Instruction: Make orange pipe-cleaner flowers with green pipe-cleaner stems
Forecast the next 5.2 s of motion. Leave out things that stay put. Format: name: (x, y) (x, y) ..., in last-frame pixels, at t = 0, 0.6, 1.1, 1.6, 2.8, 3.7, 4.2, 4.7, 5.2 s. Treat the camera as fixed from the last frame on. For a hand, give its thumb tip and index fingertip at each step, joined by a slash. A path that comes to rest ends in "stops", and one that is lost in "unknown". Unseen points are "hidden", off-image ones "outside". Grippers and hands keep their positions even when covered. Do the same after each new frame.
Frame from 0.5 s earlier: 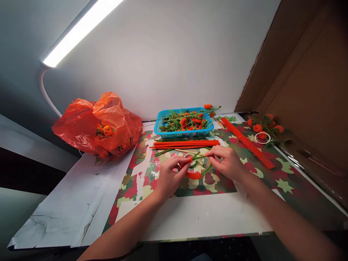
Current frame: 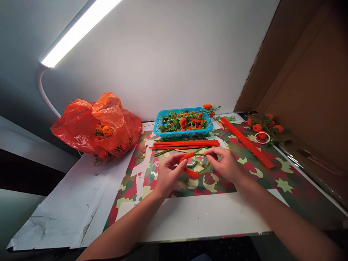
orange pipe-cleaner flower with green stem: (192, 173) (191, 158) (192, 160) (194, 161) (194, 161) (191, 159) (186, 156) stops
left hand: (187, 160)/(187, 155) (188, 160)/(187, 156) (189, 164)/(190, 160) (191, 165)/(191, 161) (190, 166)/(192, 162) (189, 161)/(189, 157) (180, 154)/(182, 154) stops
right hand: (208, 155)/(204, 157) (203, 158)/(200, 160) (206, 156)/(201, 160) (203, 158)/(198, 162) (205, 155)/(202, 161) (202, 159)/(200, 162) (203, 156)/(201, 155) (199, 162)/(201, 171) (199, 161)/(197, 159)

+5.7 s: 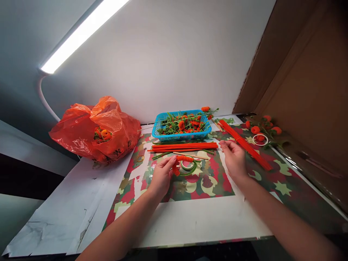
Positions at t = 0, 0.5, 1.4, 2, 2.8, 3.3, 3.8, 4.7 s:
orange pipe-cleaner flower with green stem: (183, 159) (184, 160) (181, 161) (188, 189) (187, 188) (186, 185) (185, 184) (186, 180)
left hand: (178, 157)/(179, 157) (178, 158)/(180, 157) (167, 150)/(167, 154) (186, 164)/(199, 180) (192, 172)/(196, 186) (191, 168)/(194, 180) (190, 168)/(190, 182) (188, 165)/(193, 175)
right hand: (220, 141)/(218, 146) (201, 159)/(199, 158) (196, 164)/(201, 174) (194, 169)/(202, 179) (194, 163)/(201, 171) (197, 159)/(203, 167) (203, 153)/(208, 162) (194, 164)/(191, 167)

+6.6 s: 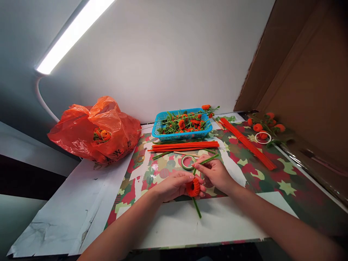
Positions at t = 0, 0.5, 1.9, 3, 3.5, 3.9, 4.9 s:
orange pipe-cleaner flower with green stem: (193, 187) (194, 179) stops
left hand: (195, 177)/(203, 183) (193, 169)/(195, 174) (192, 174)/(189, 180) stops
right hand: (194, 163)/(196, 169) (194, 168)/(192, 164) (197, 172)/(191, 173) stops

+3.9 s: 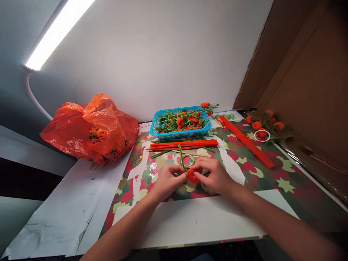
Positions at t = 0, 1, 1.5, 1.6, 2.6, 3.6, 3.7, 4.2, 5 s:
orange pipe-cleaner flower with green stem: (192, 175) (193, 175) (193, 175) (193, 175) (190, 165) (190, 167) (190, 167) (188, 167) (188, 172)
left hand: (188, 174)/(186, 181) (188, 173)/(187, 181) (189, 173)/(187, 181) (188, 173)/(187, 181) (189, 166)/(188, 166) (189, 167)/(188, 165) (190, 167)/(188, 165) (188, 165)/(187, 159) (195, 179)/(190, 170)
right hand: (195, 171)/(190, 173) (195, 171)/(190, 173) (195, 171)/(190, 173) (195, 171)/(190, 173) (200, 176)/(200, 177) (201, 194)/(202, 183) (195, 186)/(206, 186) (194, 183)/(201, 181) (192, 172)/(191, 171)

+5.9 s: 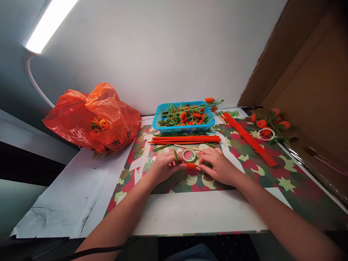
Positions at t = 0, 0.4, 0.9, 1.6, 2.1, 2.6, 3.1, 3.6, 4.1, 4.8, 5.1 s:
orange pipe-cleaner flower with green stem: (191, 166) (195, 165) (191, 159) (192, 147) (192, 146) (192, 152) (188, 155) (191, 159) (193, 184) (193, 160) (194, 159)
left hand: (188, 167)/(185, 165) (185, 157)/(180, 168) (187, 156)/(184, 159) (176, 144)/(174, 150) (173, 143)/(169, 149) (175, 145)/(174, 147) (185, 153)/(185, 156) (187, 156)/(187, 160) (191, 181)/(188, 182) (193, 164)/(191, 155) (193, 164)/(192, 155)
right hand: (200, 166)/(202, 169) (203, 154)/(204, 158) (199, 155)/(197, 155) (209, 145)/(208, 147) (210, 144)/(210, 146) (209, 144)/(209, 147) (203, 150)/(202, 153) (197, 156)/(192, 160) (197, 176)/(196, 181) (202, 163)/(198, 161) (204, 159)/(201, 160)

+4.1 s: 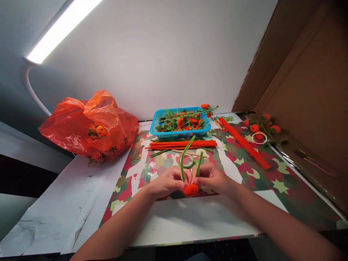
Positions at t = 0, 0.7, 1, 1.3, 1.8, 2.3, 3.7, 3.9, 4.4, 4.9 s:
orange pipe-cleaner flower with green stem: (191, 189) (191, 165) (191, 164) (191, 165) (192, 167) (189, 172) (189, 167) (187, 166) (189, 166) (189, 168)
left hand: (188, 186)/(186, 187) (190, 169)/(188, 160) (190, 169)/(189, 160) (190, 169)/(190, 160) (190, 175)/(195, 166) (195, 173)/(198, 173) (192, 167)/(194, 164) (189, 165)/(192, 160) (192, 167)/(193, 159) (193, 169)/(194, 165)
right hand: (194, 181)/(193, 186) (199, 168)/(195, 166) (200, 164)/(198, 165) (199, 163)/(197, 166) (198, 163)/(196, 166) (195, 169)/(192, 172) (193, 172)/(192, 176) (193, 172)/(190, 167) (190, 172)/(190, 168) (192, 171)/(193, 173)

